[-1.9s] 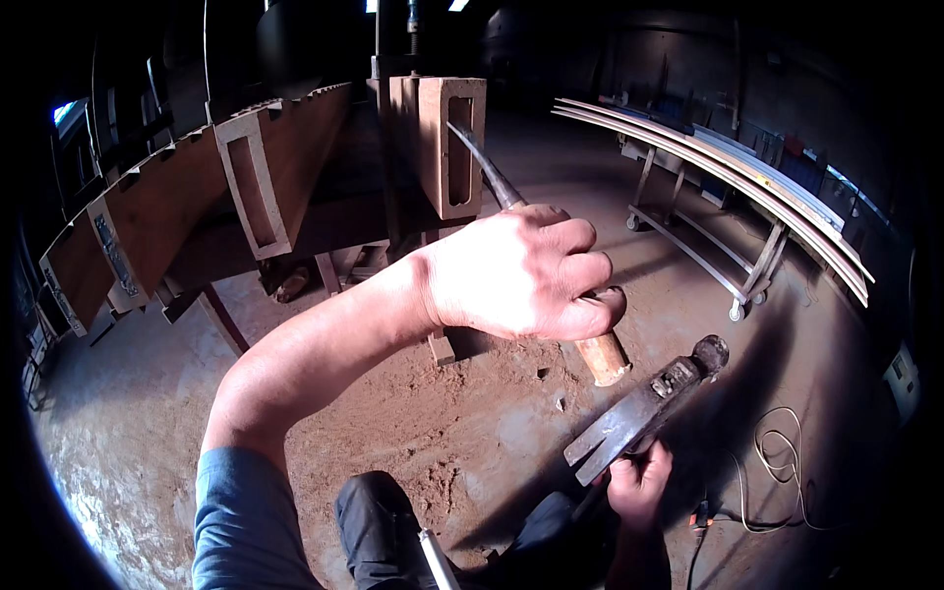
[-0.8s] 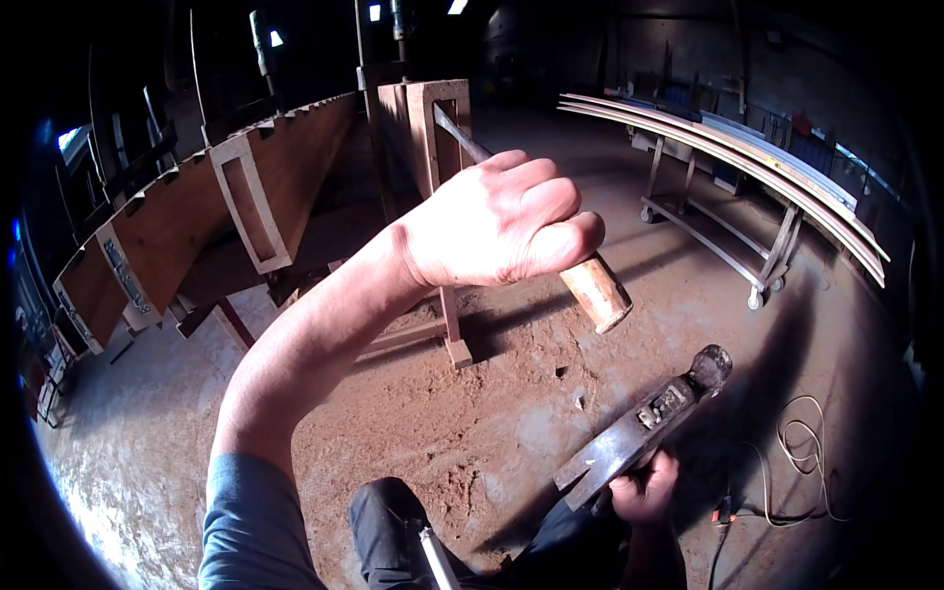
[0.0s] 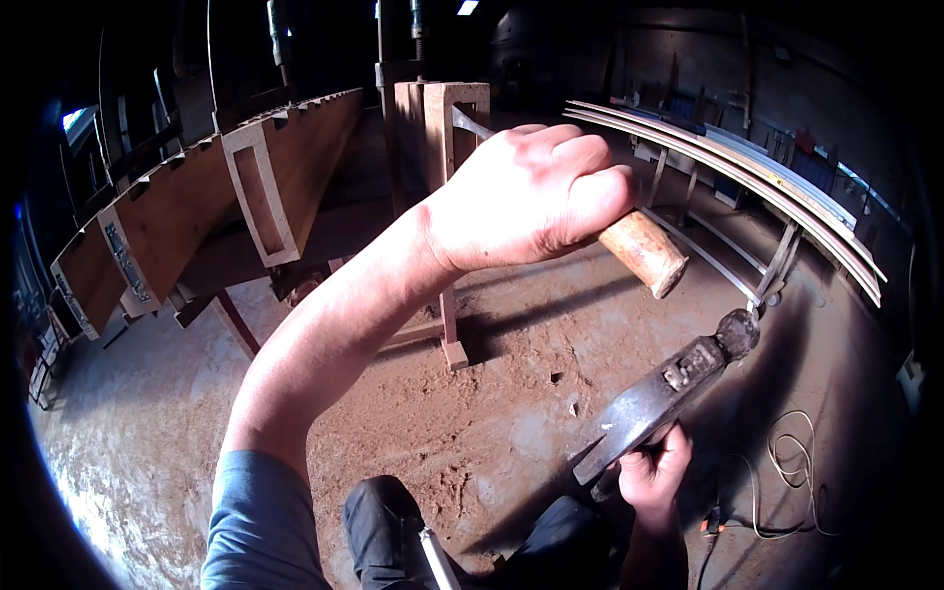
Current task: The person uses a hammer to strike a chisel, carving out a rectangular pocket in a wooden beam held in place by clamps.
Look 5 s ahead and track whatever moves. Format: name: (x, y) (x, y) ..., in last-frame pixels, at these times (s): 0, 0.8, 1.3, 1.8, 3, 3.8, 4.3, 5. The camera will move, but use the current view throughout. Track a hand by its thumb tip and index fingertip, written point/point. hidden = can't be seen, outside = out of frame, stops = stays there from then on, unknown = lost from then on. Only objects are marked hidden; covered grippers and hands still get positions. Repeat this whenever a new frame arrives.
wood-handled chisel: (491, 137) (605, 99) (508, 205) (481, 195) (477, 194) stops
claw hammer with dark handle: (656, 425) (718, 332) (664, 441) (611, 456) (606, 403) (606, 392) (594, 449) (602, 408)
left hand: (604, 210)/(620, 188) (608, 143)/(601, 104) (549, 298)/(547, 289) (495, 289)/(503, 280) (497, 278)/(490, 274) (487, 276)/(485, 269) (488, 284)/(490, 279) (485, 281)/(480, 271)
right hand: (611, 451)/(626, 428) (695, 373)/(679, 369) (636, 459)/(638, 457) (567, 476)/(588, 448) (573, 420)/(589, 398) (588, 395)/(594, 388) (571, 457)/(579, 442) (581, 408)/(574, 399)

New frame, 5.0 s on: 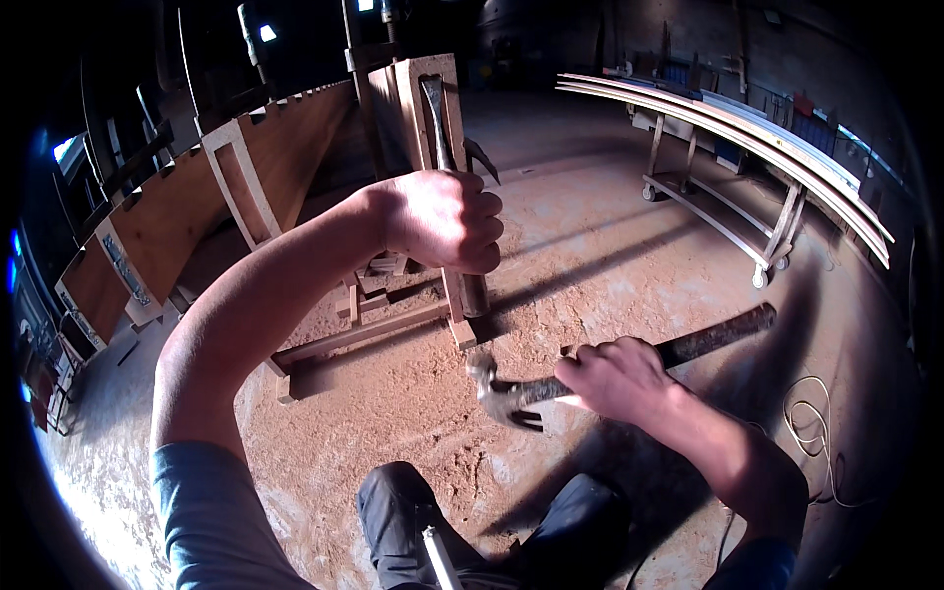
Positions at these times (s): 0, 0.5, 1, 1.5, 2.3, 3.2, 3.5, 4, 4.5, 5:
wood-handled chisel: (447, 165) (451, 162) (453, 205) (502, 258) (488, 250) (482, 258) (479, 257) (476, 251) (477, 233) (475, 221)
claw hammer with dark handle: (602, 375) (622, 338) (603, 434) (580, 484) (556, 519) (554, 518) (564, 508) (597, 462) (591, 469) (591, 436)
left hand: (469, 250)/(462, 241) (474, 248)/(475, 239) (499, 287)/(494, 282) (566, 328)/(585, 319) (533, 330)/(533, 324) (526, 338)/(528, 332) (519, 341)/(523, 334) (520, 335)/(521, 332) (530, 315)/(533, 312) (542, 320)/(533, 301)
right hand: (580, 375)/(573, 367) (599, 347)/(601, 342) (575, 448)/(589, 433) (559, 498)/(589, 487) (535, 531)/(558, 519) (533, 530)/(556, 518) (542, 520)/(571, 513) (571, 483)/(598, 470) (542, 461)/(563, 446) (561, 435)/(571, 422)

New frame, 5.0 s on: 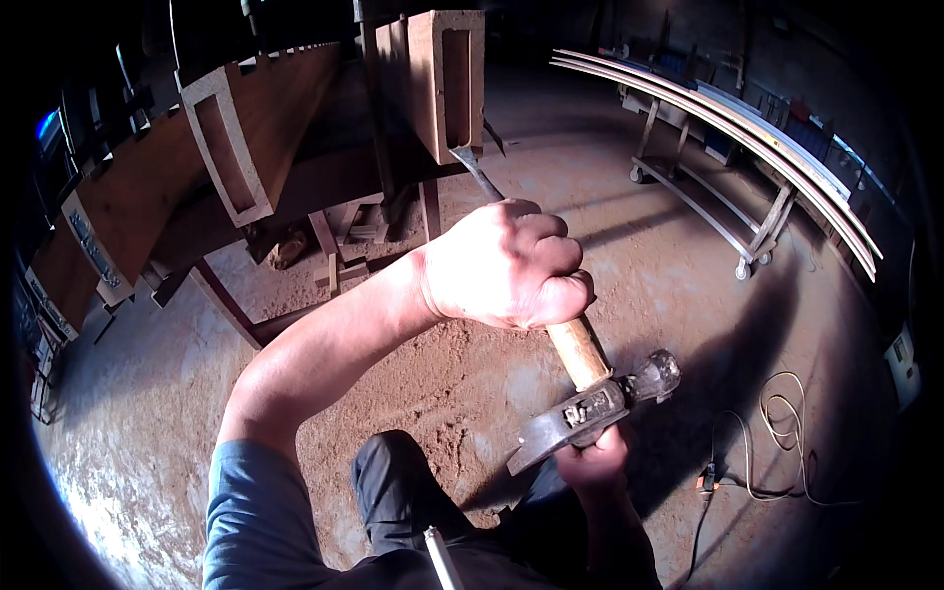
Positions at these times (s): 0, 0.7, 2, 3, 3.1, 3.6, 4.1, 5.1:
wood-handled chisel: (496, 196) (489, 181) (473, 98) (473, 93) (454, 90) (470, 85) (472, 81) (457, 99)
claw hammer with dark handle: (593, 425) (612, 413) (658, 378) (792, 220) (819, 168) (844, 164) (865, 161) (845, 138)
left hand: (561, 309)/(557, 290) (579, 287)/(581, 255) outside outside outside outside outside (521, 5)/(492, 6)
right hand: (562, 423)/(573, 411) (571, 419)/(587, 406) (634, 395)/(644, 389) unknown

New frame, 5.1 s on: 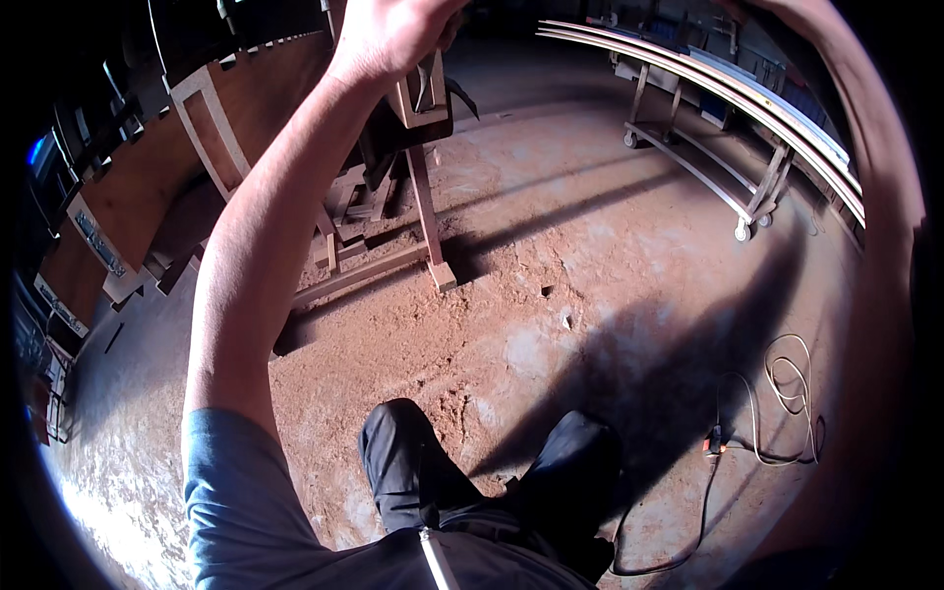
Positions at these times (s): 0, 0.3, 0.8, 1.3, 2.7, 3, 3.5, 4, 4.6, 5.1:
wood-handled chisel: (425, 66) (422, 62) (566, 66) (481, 133) (473, 129) (466, 119) (449, 109) (455, 116) (445, 119) (443, 121)
claw hammer with dark handle: (789, 47) (704, 102) (641, 340) (615, 385) (610, 391) (619, 384) (697, 327) (685, 330) (712, 338) (642, 310)
left hand: outside outside (583, 103)/(595, 64) (592, 213)/(589, 190) (592, 207)/(577, 181) (593, 181)/(586, 159) (595, 159)/(579, 127) (583, 182)/(582, 154) (567, 206)/(560, 176) (557, 217)/(550, 187)
right hand: outside (669, 81)/(658, 71) (626, 356)/(619, 351) (601, 398)/(598, 407) (596, 404)/(594, 412) (606, 400)/(600, 406) (688, 334)/(673, 289) (688, 330)/(665, 302) (682, 353)/(665, 324) (593, 332)/(624, 319)

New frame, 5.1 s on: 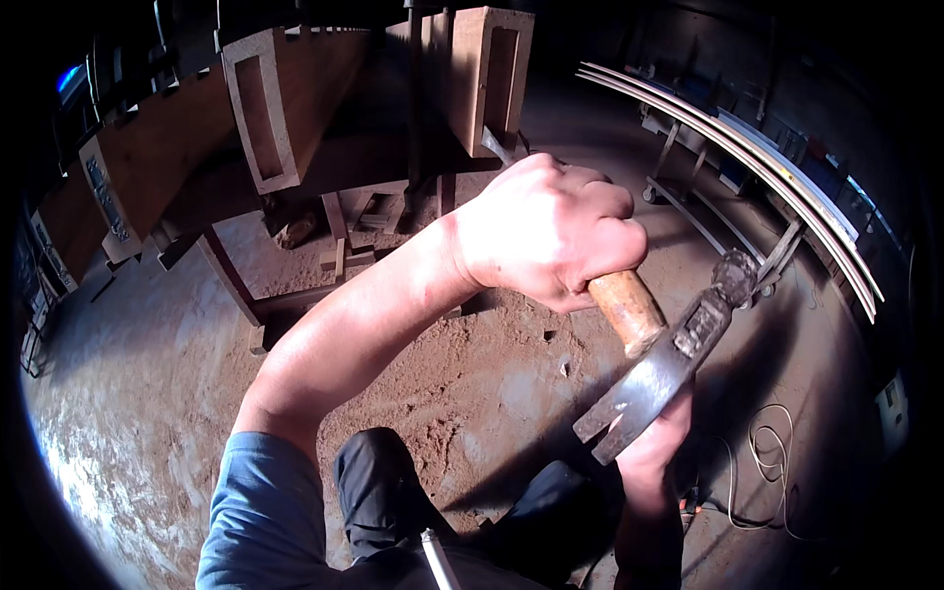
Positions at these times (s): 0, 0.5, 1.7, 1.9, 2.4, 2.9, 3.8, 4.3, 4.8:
wood-handled chisel: (509, 158) (497, 11) (477, 171) (485, 169) (494, 234) (578, 294) (503, 28) (509, 30) (538, 47)
claw hammer with dark handle: (664, 376) (646, 420) (623, 439) (621, 439) (618, 427) (612, 393) (616, 419) stops
left hand: (605, 278)/(609, 250) (565, 23)/outside (537, 172)/(523, 153) (541, 174)/(536, 144) (562, 218)/(537, 203) (613, 279)/(610, 251) (585, 14)/(551, 4) (603, 23)/(569, 38) (633, 55)/(593, 57)
right hand: (616, 393)/(644, 381) (619, 436)/(626, 418) (600, 462)/(612, 450) (598, 461)/(612, 448) (587, 450)/(607, 432) (557, 410)/(604, 372) (596, 444)/(603, 429) (596, 446)/(600, 435) (594, 449)/(599, 439)

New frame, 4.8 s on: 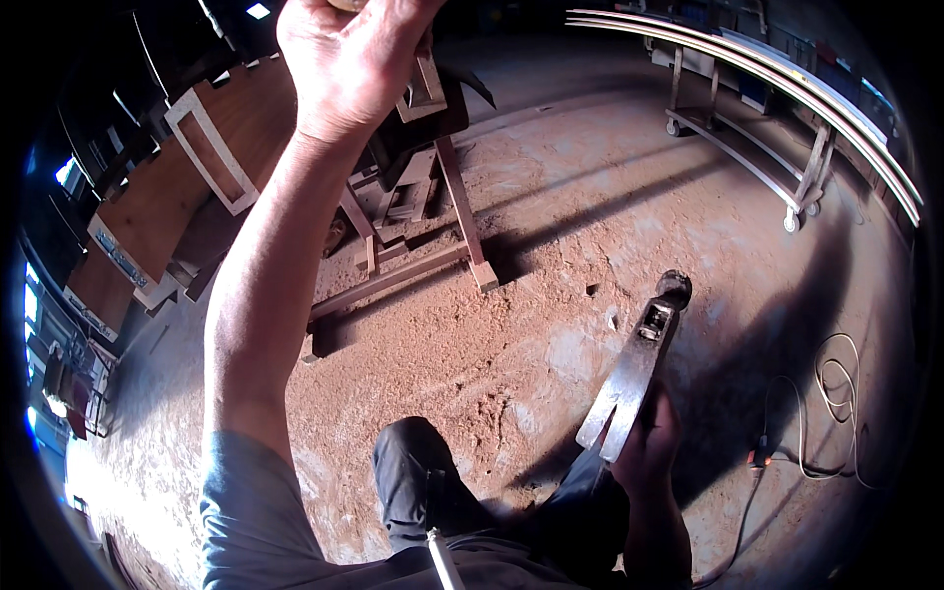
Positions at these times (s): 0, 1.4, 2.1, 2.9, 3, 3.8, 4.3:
wood-handled chisel: (350, 4) (438, 82) (469, 155) (380, 53) (383, 42) (396, 48) (374, 61)
claw hammer with dark handle: (637, 381) (623, 204) (612, 249) (675, 349) (667, 357) (689, 25) outside
left hand: outside (515, 109)/(474, 58) (522, 149)/(481, 122) outside outside outside outside
right hand: (614, 410)/(621, 397) (564, 268)/(626, 219) (584, 300)/(625, 275) (648, 377)/(653, 370) (644, 381)/(649, 380) (659, 28)/outside unknown

